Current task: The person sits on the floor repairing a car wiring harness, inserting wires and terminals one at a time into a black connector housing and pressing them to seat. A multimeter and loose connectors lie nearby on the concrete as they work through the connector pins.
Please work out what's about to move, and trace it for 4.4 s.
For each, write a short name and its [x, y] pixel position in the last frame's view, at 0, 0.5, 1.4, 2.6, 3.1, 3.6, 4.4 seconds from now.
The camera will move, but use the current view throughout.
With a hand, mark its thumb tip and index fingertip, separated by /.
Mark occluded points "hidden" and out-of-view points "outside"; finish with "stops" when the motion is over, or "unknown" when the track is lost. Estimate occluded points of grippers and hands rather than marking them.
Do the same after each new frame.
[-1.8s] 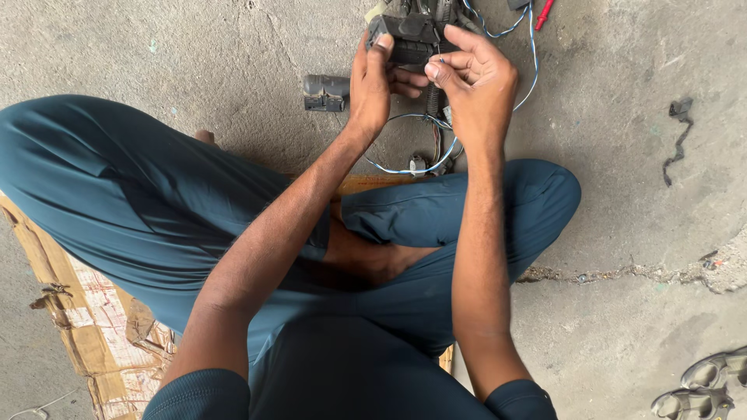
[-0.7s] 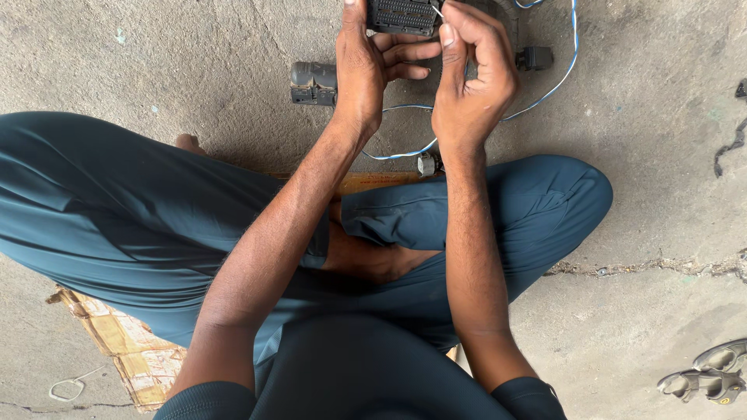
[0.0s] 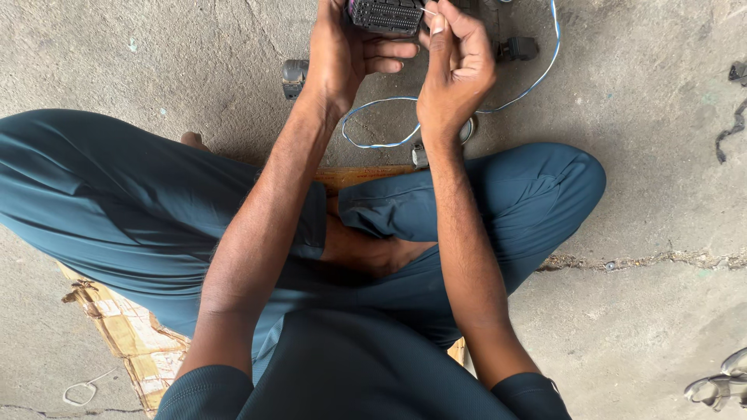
black multi-pin connector housing: [386, 14] [385, 28] [386, 38] [389, 42] [392, 43] [389, 46] [385, 47]
blue and white twisted wire: [404, 141] [397, 155] [401, 157] [412, 148] [413, 156] [412, 150] [394, 162]
left hand: outside/[389, 2] [354, 0]/[378, 6] [377, 14]/[384, 18] [377, 19]/[385, 19] [383, 21]/[388, 26] [382, 22]/[385, 28] [377, 20]/[379, 22]
right hand: [439, 29]/[439, 10] [429, 46]/[427, 29] [421, 40]/[414, 28] [419, 49]/[416, 35] [408, 54]/[414, 41] [408, 52]/[412, 44] [402, 51]/[406, 49]

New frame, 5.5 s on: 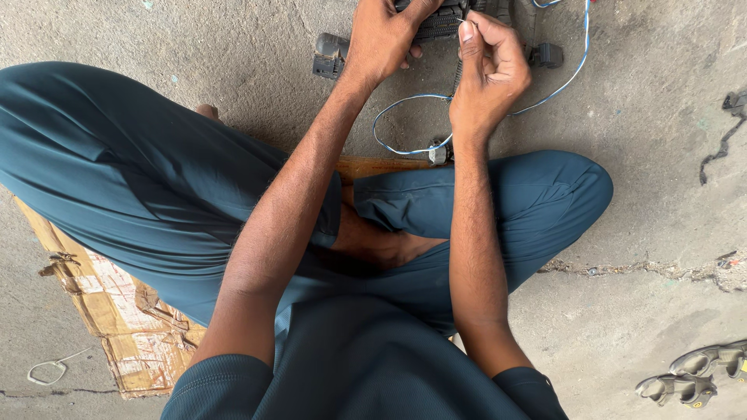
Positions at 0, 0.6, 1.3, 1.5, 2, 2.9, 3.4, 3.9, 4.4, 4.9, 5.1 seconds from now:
blue and white twisted wire: [442, 142] [438, 143] [427, 143] [428, 144] [443, 139] [442, 142] [431, 146] stops
left hand: outside outside/[436, 1] outside/[437, 7] outside/[438, 11] outside/[438, 7] outside/[436, 11] outside/[440, 3] outside/[438, 12] stops
right hand: [467, 32]/[471, 19] [466, 28]/[471, 21] [465, 25]/[465, 30] [462, 25]/[465, 34] [464, 29]/[468, 20] [466, 31]/[469, 24] [466, 33]/[471, 24] [468, 35]/[470, 27] [465, 30]/[467, 32] [466, 32]/[470, 26] [467, 34]/[470, 26]

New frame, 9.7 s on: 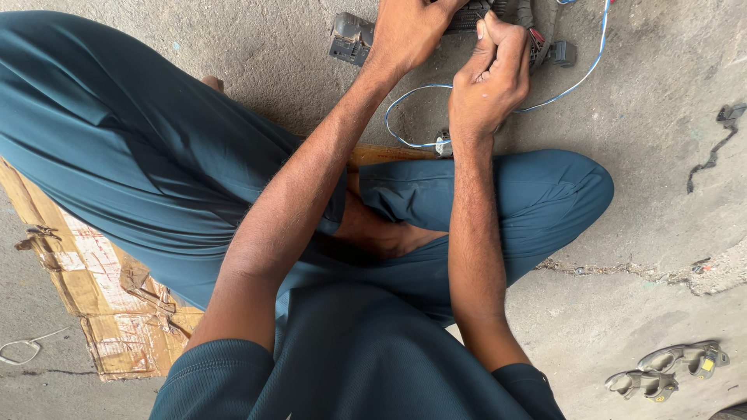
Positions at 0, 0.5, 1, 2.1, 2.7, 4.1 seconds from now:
black multi-pin connector housing: hidden [465, 14] [462, 16] outside outside [468, 2]
blue and white twisted wire: [440, 142] [439, 141] [434, 142] [451, 138] [461, 133] [436, 135]
right hand: [486, 24]/[488, 23] [483, 24]/[485, 25] [479, 19]/[485, 19] [476, 25]/[467, 42] [480, 16]/[484, 31] [482, 28]/[481, 41]

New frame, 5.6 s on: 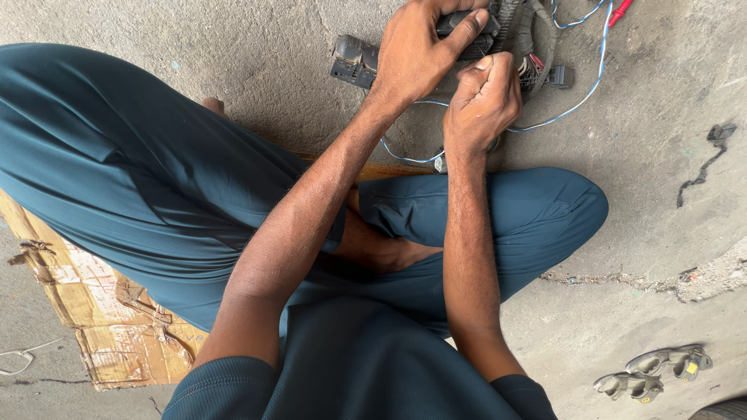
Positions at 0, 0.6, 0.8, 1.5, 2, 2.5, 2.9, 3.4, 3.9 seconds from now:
blue and white twisted wire: [433, 157] [428, 159] [431, 162] [463, 157] [456, 143] [453, 155] [457, 138] [450, 153] [442, 158]
left hand: [482, 20]/[475, 10] [479, 21]/[470, 9] [481, 20]/[475, 9] [478, 18]/[461, 14] [476, 21]/[459, 20] [480, 18]/[465, 13] [477, 22]/[465, 14] [480, 20]/[474, 6] [475, 18]/outside
right hand: [484, 58]/[477, 72] [475, 50]/[475, 60] [477, 46]/[476, 59] [479, 57]/[466, 70] [485, 50]/[467, 71] [480, 49]/[485, 51] [475, 58]/[484, 52] [474, 55]/[482, 57] [471, 50]/[476, 60]

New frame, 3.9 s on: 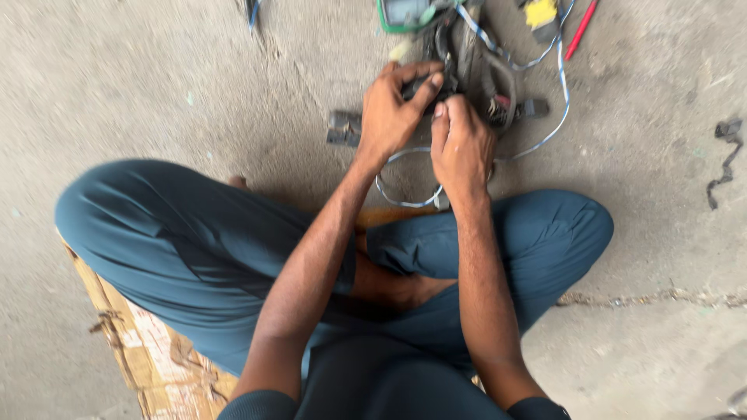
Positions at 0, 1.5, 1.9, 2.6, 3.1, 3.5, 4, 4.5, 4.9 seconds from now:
left hand: [435, 81]/[434, 66] [432, 73]/[408, 60] outside outside outside [441, 84]/[407, 63] [427, 67]/[411, 67] [423, 63]/[411, 64] [422, 62]/[413, 63]
right hand: [438, 106]/[445, 112] [440, 98]/[443, 106] [435, 97]/[437, 101] [434, 97]/[436, 102] [434, 96]/[434, 102] [434, 99]/[437, 97] [440, 99]/[437, 106] [444, 90]/[435, 107] [443, 92]/[439, 107]

